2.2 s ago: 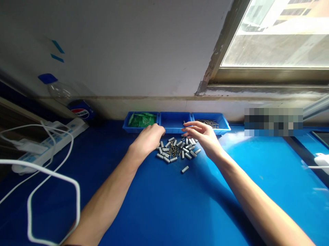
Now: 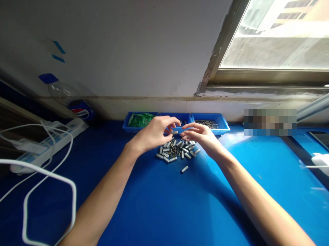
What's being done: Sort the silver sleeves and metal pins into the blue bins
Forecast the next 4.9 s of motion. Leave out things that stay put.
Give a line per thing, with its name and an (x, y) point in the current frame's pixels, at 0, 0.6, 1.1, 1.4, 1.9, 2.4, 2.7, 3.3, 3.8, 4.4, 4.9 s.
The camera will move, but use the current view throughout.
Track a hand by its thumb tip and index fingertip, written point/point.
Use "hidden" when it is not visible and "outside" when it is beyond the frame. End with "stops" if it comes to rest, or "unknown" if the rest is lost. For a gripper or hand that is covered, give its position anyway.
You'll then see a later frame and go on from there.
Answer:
silver sleeve: (175, 133) (185, 123) (184, 125) hidden hidden hidden hidden hidden hidden hidden hidden
left hand: (171, 134)/(180, 128) (164, 141)/(168, 143) (166, 140)/(171, 143) (177, 135)/(177, 132) (176, 136)/(175, 137) (168, 138)/(171, 140) (170, 137)/(175, 137) (181, 133)/(185, 121) (172, 142)/(175, 141) (171, 140)/(179, 136) (183, 134)/(183, 119)
right hand: (183, 132)/(182, 130) (186, 126)/(187, 122) (188, 127)/(188, 126) (181, 133)/(181, 128) (182, 128)/(183, 129) (186, 125)/(187, 126) (186, 125)/(188, 126) (185, 131)/(183, 128) (186, 127)/(187, 123) (188, 127)/(188, 126) (185, 131)/(183, 128)

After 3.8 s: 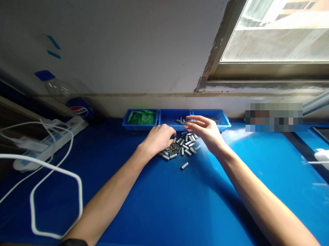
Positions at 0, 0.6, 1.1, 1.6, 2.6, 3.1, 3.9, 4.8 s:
thin metal pin: hidden hidden (183, 130) (192, 124) hidden hidden hidden hidden
left hand: (172, 139)/(174, 138) (170, 137)/(178, 133) (182, 131)/(182, 115) (172, 139)/(177, 135) (177, 129)/(188, 126) (184, 127)/(184, 123) (171, 142)/(181, 136) (175, 131)/(182, 123)
right hand: (186, 124)/(187, 120) (187, 124)/(187, 123) (184, 127)/(183, 124) (189, 123)/(191, 123) (188, 125)/(189, 123) (187, 127)/(188, 126) (195, 116)/(196, 116) (183, 135)/(182, 130)

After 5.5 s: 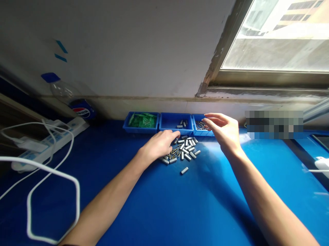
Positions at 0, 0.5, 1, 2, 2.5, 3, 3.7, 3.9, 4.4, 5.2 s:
silver sleeve: hidden hidden hidden hidden hidden hidden hidden (184, 136) (184, 134) (175, 126)
left hand: (169, 145)/(178, 139) (176, 141)/(184, 138) (192, 133)/(183, 129) (168, 147)/(177, 144) (181, 135)/(182, 129) (182, 134)/(182, 134) (176, 142)/(185, 141) (180, 137)/(186, 133) (182, 135)/(187, 126) (170, 141)/(177, 143)
right hand: (200, 119)/(203, 118) (194, 124)/(195, 123) (189, 135)/(187, 128) (198, 119)/(198, 123) (187, 132)/(188, 131) (186, 133)/(187, 133) (194, 128)/(194, 127) (190, 134)/(189, 131) (186, 135)/(184, 132) (188, 129)/(189, 127)

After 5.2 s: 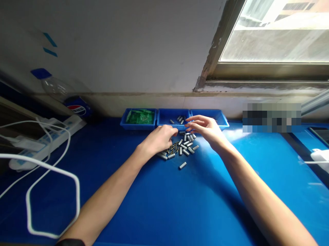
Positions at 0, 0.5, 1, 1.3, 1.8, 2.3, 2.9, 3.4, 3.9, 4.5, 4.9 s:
silver sleeve: hidden (182, 127) (185, 124) (174, 119) hidden hidden hidden hidden hidden hidden hidden
left hand: (168, 137)/(176, 139) (181, 131)/(181, 127) (177, 130)/(176, 130) (176, 137)/(181, 138) (176, 136)/(177, 139) (174, 136)/(178, 137) (183, 130)/(183, 124) (179, 138)/(185, 139) (175, 136)/(185, 131) (180, 127)/(183, 116) (163, 140)/(167, 136)
right hand: (186, 125)/(186, 123) (185, 131)/(182, 127) (185, 125)/(186, 122) (190, 120)/(190, 115) (189, 121)/(189, 116) (188, 122)/(188, 117) (183, 131)/(183, 129) (204, 113)/(205, 109) (192, 121)/(191, 120) (183, 127)/(182, 124) (186, 124)/(185, 118)

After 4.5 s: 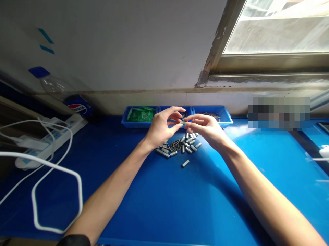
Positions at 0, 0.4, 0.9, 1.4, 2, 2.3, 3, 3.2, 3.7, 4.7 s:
silver sleeve: hidden hidden hidden (186, 127) (186, 124) (188, 117) hidden hidden hidden hidden
left hand: (182, 125)/(185, 113) (165, 138)/(168, 134) (168, 137)/(174, 136) (183, 129)/(186, 129) (186, 125)/(184, 124) (180, 132)/(183, 132) (171, 136)/(179, 135) (176, 132)/(185, 129) (187, 121)/(184, 121) (166, 137)/(171, 137)
right hand: (185, 124)/(184, 121) (188, 121)/(187, 115) (187, 122)/(187, 119) (185, 126)/(185, 124) (186, 125)/(187, 123) (189, 120)/(190, 116) (188, 120)/(189, 120) (189, 120)/(190, 120) (186, 126)/(186, 122) (188, 119)/(189, 119)

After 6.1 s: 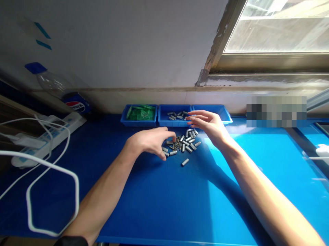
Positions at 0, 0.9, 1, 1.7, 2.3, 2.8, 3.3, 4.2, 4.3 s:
silver sleeve: hidden (174, 134) (178, 128) (185, 126) hidden hidden hidden hidden hidden
silver sleeve: (159, 150) (159, 150) (159, 150) (159, 150) (170, 139) (180, 128) (183, 126) hidden hidden
left hand: (167, 156)/(174, 143) (171, 137)/(172, 136) (178, 131)/(176, 129) (185, 129)/(179, 122) (159, 148)/(167, 148) (179, 129)/(184, 127) (182, 129)/(184, 122) (170, 140)/(171, 138) (170, 139)/(170, 138)
right hand: (188, 117)/(188, 115) (187, 119)/(188, 119) (187, 121)/(187, 120) (183, 126)/(184, 124) (188, 118)/(188, 116) (186, 126)/(186, 123) (186, 126)/(185, 124) (189, 119)/(189, 116) (189, 119)/(189, 116)

